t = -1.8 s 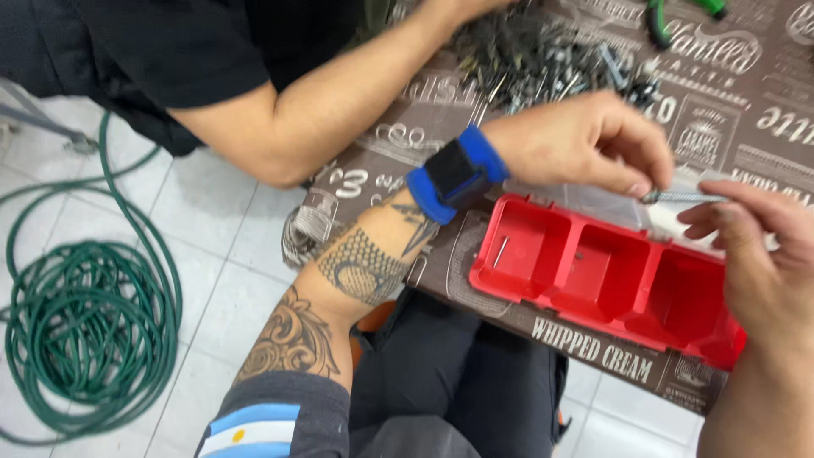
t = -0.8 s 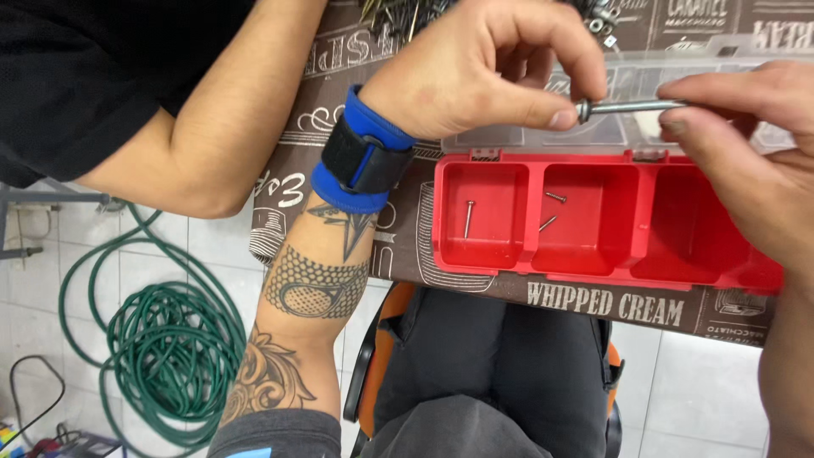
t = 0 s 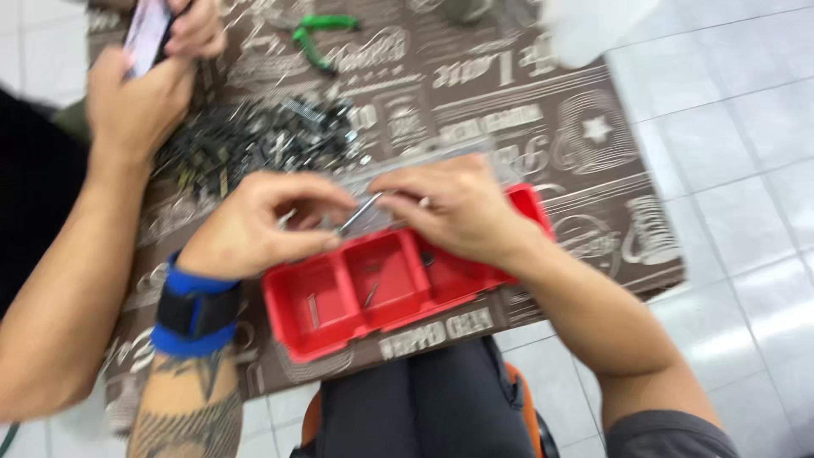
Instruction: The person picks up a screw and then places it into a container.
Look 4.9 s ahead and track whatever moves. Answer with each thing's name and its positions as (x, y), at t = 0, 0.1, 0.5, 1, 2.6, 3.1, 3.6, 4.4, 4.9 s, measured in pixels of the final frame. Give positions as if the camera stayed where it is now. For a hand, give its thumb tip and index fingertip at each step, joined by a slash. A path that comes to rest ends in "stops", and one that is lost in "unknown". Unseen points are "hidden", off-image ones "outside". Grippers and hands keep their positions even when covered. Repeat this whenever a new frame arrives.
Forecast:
long silver hex-head screw: (359, 214) (354, 212) (350, 198) (368, 192) (334, 285) stops
left hand: (343, 246)/(353, 216) (339, 244)/(352, 220) (333, 225)/(345, 197) (341, 221)/(352, 199) unknown
right hand: (380, 206)/(373, 196) (379, 209)/(377, 199) (378, 200)/(375, 189) (386, 191)/(396, 205) (354, 234)/(339, 232) (365, 210)/(359, 211) (370, 206)/(357, 211) (365, 207)/(358, 208) (364, 220)/(371, 209)

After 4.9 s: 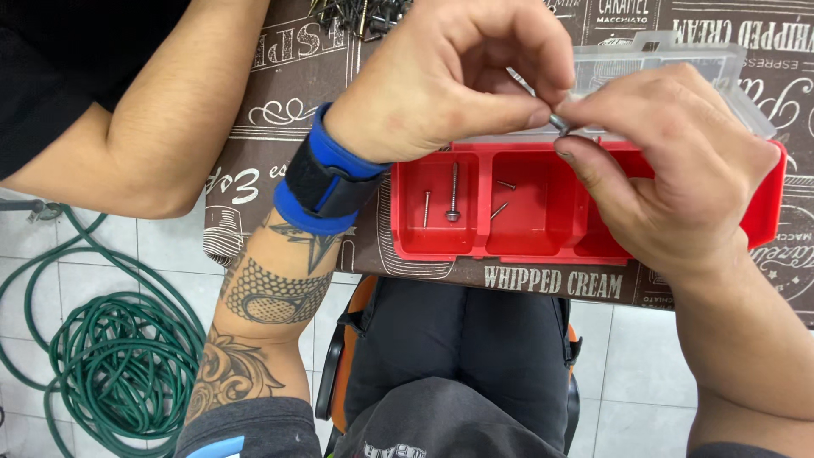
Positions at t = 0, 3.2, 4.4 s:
short silver screw: (557, 122) (427, 187) (427, 187)
left hand: (557, 121)/(560, 89) outside (523, 93)/(511, 70)
right hand: (555, 125)/(579, 113) outside (558, 97)/(560, 65)

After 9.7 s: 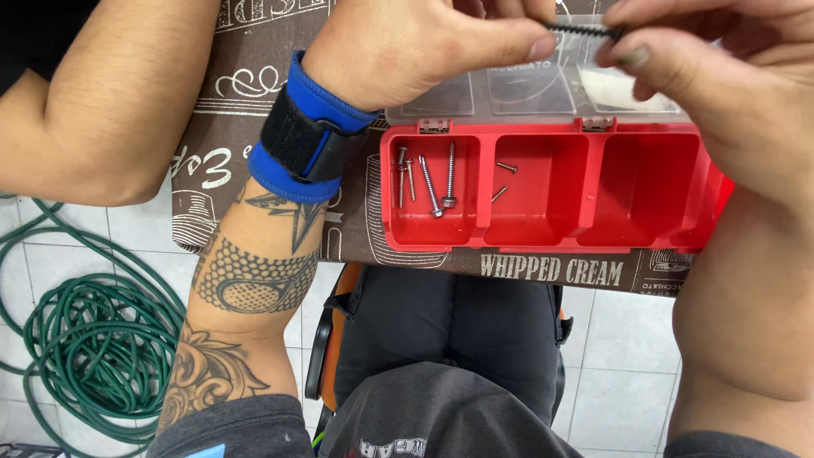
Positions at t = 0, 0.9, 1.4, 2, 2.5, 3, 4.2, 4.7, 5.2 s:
black screw: (585, 29) (692, 169) (711, 201) (713, 183) stops
long black screw: hidden hidden hidden hidden hidden hidden (592, 99) (700, 129) (690, 166)
thin dark screw: hidden hidden hidden hidden hidden hidden (575, 62) outside outside
left hand: (556, 54)/(543, 51) (525, 4)/(492, 42) outside outside outside outside (598, 111)/(596, 82) outside outside
right hand: (615, 45)/(615, 20) (703, 186)/(683, 174) (720, 236)/(723, 216) outside outside outside (591, 114)/(599, 109) (708, 144)/(668, 106) (733, 174)/(723, 177)

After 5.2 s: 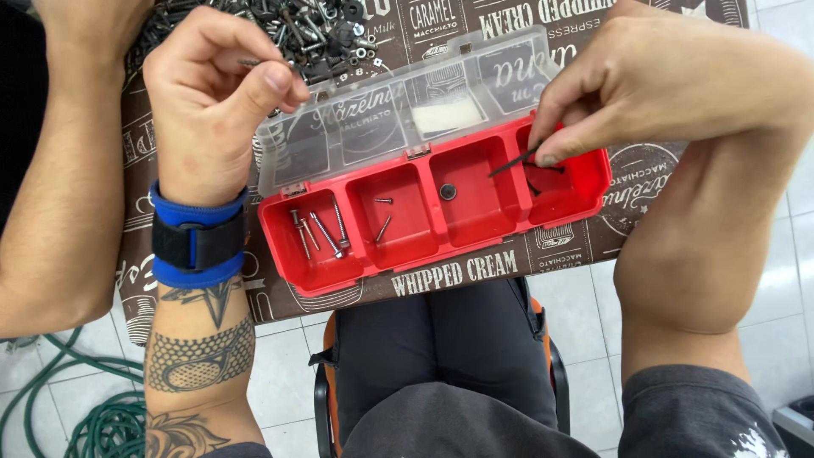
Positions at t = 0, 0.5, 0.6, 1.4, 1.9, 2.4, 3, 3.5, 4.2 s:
long black screw: (513, 163) (557, 147) (561, 157) (532, 160) stops
thin dark screw: (265, 64) (295, 85) (298, 87) (323, 92) (389, 150) (385, 153) (498, 161) (557, 166) (553, 173)
left hand: (294, 66)/(274, 63) (282, 68)/(277, 72) (279, 67)/(279, 73) (311, 89)/(299, 80) (375, 164)/(377, 138) (378, 172)/(376, 158) (375, 176)/(378, 170) (331, 102)/(331, 118) (293, 71)/(292, 92)
right hand: (541, 161)/(543, 164) (590, 151)/(617, 166) (584, 148)/(631, 156) (544, 144)/(554, 147) (407, 173)/(419, 153) (408, 159)/(391, 154) (481, 225)/(438, 235) (564, 166)/(557, 171) (529, 5)/(533, 11)

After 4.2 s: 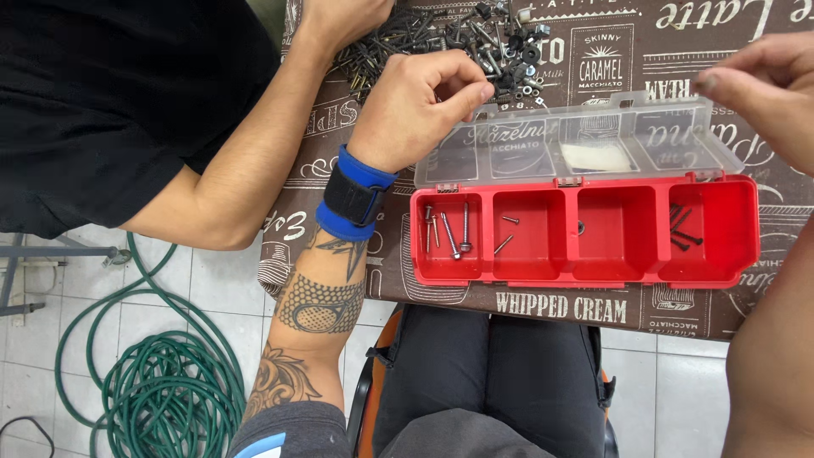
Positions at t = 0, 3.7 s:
left hand: (487, 93)/(479, 110) (445, 77)/(447, 74)

